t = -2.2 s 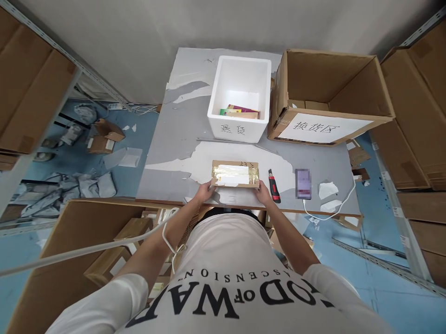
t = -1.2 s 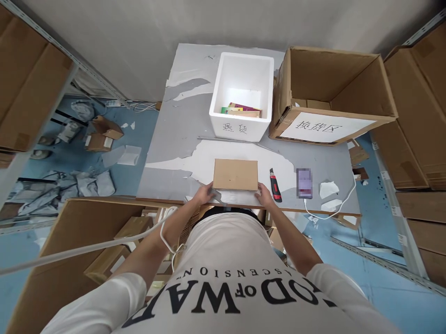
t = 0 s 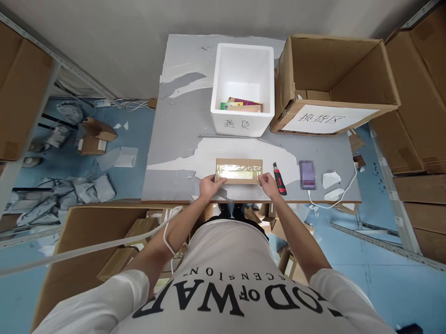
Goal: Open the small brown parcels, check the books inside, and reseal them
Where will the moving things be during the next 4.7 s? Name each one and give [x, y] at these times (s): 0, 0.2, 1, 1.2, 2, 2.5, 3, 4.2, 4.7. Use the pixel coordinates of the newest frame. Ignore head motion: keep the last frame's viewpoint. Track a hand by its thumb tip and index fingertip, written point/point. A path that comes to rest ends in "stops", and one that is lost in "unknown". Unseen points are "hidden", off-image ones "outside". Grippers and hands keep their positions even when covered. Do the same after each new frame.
red and black utility knife: [279, 180] [279, 178] [237, 172] [235, 171] [277, 172] [296, 171] [270, 182] [270, 180] [274, 192]
left hand: [226, 179]/[220, 180] [225, 180]/[217, 176] [227, 190]/[234, 183] [228, 190]/[234, 182] [225, 187]/[233, 180] [228, 187]/[233, 180] [235, 186]/[230, 160] stops
right hand: [260, 176]/[260, 179] [273, 181]/[277, 179] [241, 178]/[232, 172] [241, 177]/[232, 171] [291, 177]/[270, 172] [299, 179]/[302, 164] [273, 187]/[275, 176] [276, 189]/[271, 176] [280, 198]/[272, 185]

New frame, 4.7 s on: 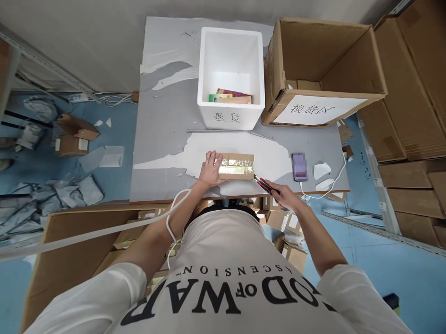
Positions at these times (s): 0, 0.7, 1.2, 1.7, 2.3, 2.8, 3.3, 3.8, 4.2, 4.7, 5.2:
red and black utility knife: [266, 186] [263, 181] [262, 168] [242, 147] [258, 189] [258, 188] [249, 161] [259, 178] [256, 179] [255, 179] [256, 186]
left hand: [230, 181]/[222, 156] [209, 161]/[205, 149] [210, 173]/[208, 165] [222, 193]/[219, 192] [214, 154]/[212, 145] [217, 151]/[217, 147] [204, 176]/[200, 175] [216, 179]/[213, 156] [225, 183]/[222, 155] [225, 181]/[221, 156] unknown
right hand: [273, 191]/[264, 179] [265, 182]/[264, 181] [263, 167]/[263, 166] [245, 144]/[246, 145] [258, 188]/[257, 187] [259, 183]/[259, 182] [252, 155]/[251, 156] [259, 179]/[261, 169] [256, 183]/[259, 169] [259, 184]/[257, 171] [262, 193]/[257, 180]

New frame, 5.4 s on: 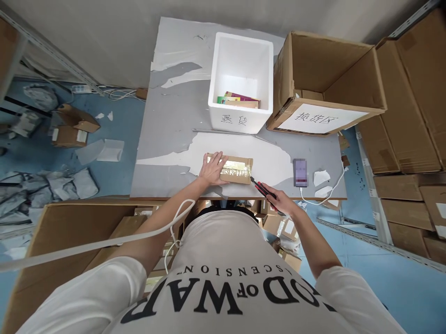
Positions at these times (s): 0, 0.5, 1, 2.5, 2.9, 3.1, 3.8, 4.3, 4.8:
red and black utility knife: [263, 189] [271, 179] [265, 176] hidden [264, 180] stops
left hand: [228, 182]/[227, 157] [230, 182]/[227, 159] [225, 190]/[228, 176] [221, 189]/[227, 174] [208, 182]/[211, 159] [208, 181]/[210, 162] [211, 175]/[217, 166] [223, 175]/[223, 175] [223, 182]/[205, 155]
right hand: [265, 197]/[260, 183] [272, 187]/[274, 179] [265, 185]/[268, 176] [238, 159]/[232, 152] [233, 180]/[231, 171] [235, 179]/[233, 178] [240, 175]/[237, 172] [239, 169]/[237, 170] [238, 177]/[253, 157]

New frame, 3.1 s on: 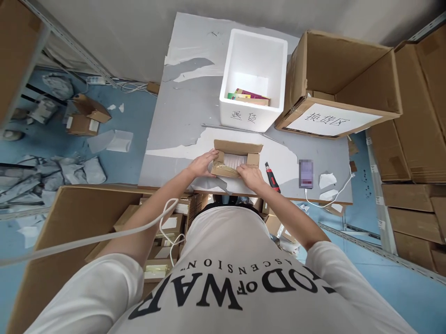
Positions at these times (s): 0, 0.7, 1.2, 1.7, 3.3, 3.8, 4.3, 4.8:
white foam wrapping sleeve: [234, 161] [234, 161] [234, 161] [234, 161] [226, 163] [228, 163] [229, 164] [249, 154]
left hand: [215, 175]/[218, 157] [218, 169]/[225, 161] [230, 171]/[230, 170] [229, 178]/[213, 150] [231, 179]/[213, 151] unknown
right hand: [242, 175]/[239, 174] [247, 171]/[244, 168] [246, 166]/[244, 167] [245, 174]/[261, 155] [230, 166]/[241, 159] unknown

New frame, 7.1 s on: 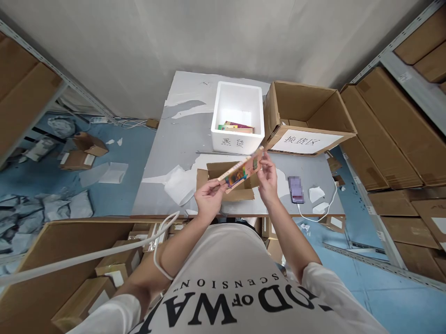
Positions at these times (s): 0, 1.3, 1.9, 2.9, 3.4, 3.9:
small pink book: [241, 171] [243, 178] [240, 173] [242, 162] [240, 143] [239, 130]
left hand: [227, 186]/[224, 184] [226, 190]/[225, 186] [229, 190]/[228, 194] [231, 185]/[232, 188] [194, 196]/[190, 194] [211, 204]/[212, 201]
right hand: [256, 173]/[255, 164] [257, 162]/[251, 159] [242, 155]/[237, 155] [245, 143]/[242, 142] unknown

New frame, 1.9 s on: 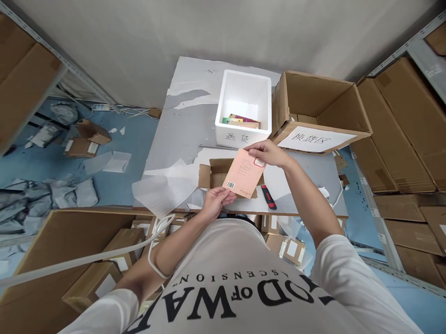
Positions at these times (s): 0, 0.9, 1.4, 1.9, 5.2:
small brown cardboard parcel: [223, 175] [223, 175] [223, 175] [232, 177] [230, 186]
red and black utility knife: [268, 197] [268, 197] [268, 197] [268, 197] [229, 184]
small pink book: [244, 173] [246, 161] [245, 139] [245, 125] hidden
left hand: [232, 189]/[230, 193] [234, 184]/[234, 187] [195, 192]/[192, 190] [213, 200]/[213, 197] [220, 187]/[212, 181]
right hand: [247, 154]/[242, 153] [251, 141]/[248, 139] unknown

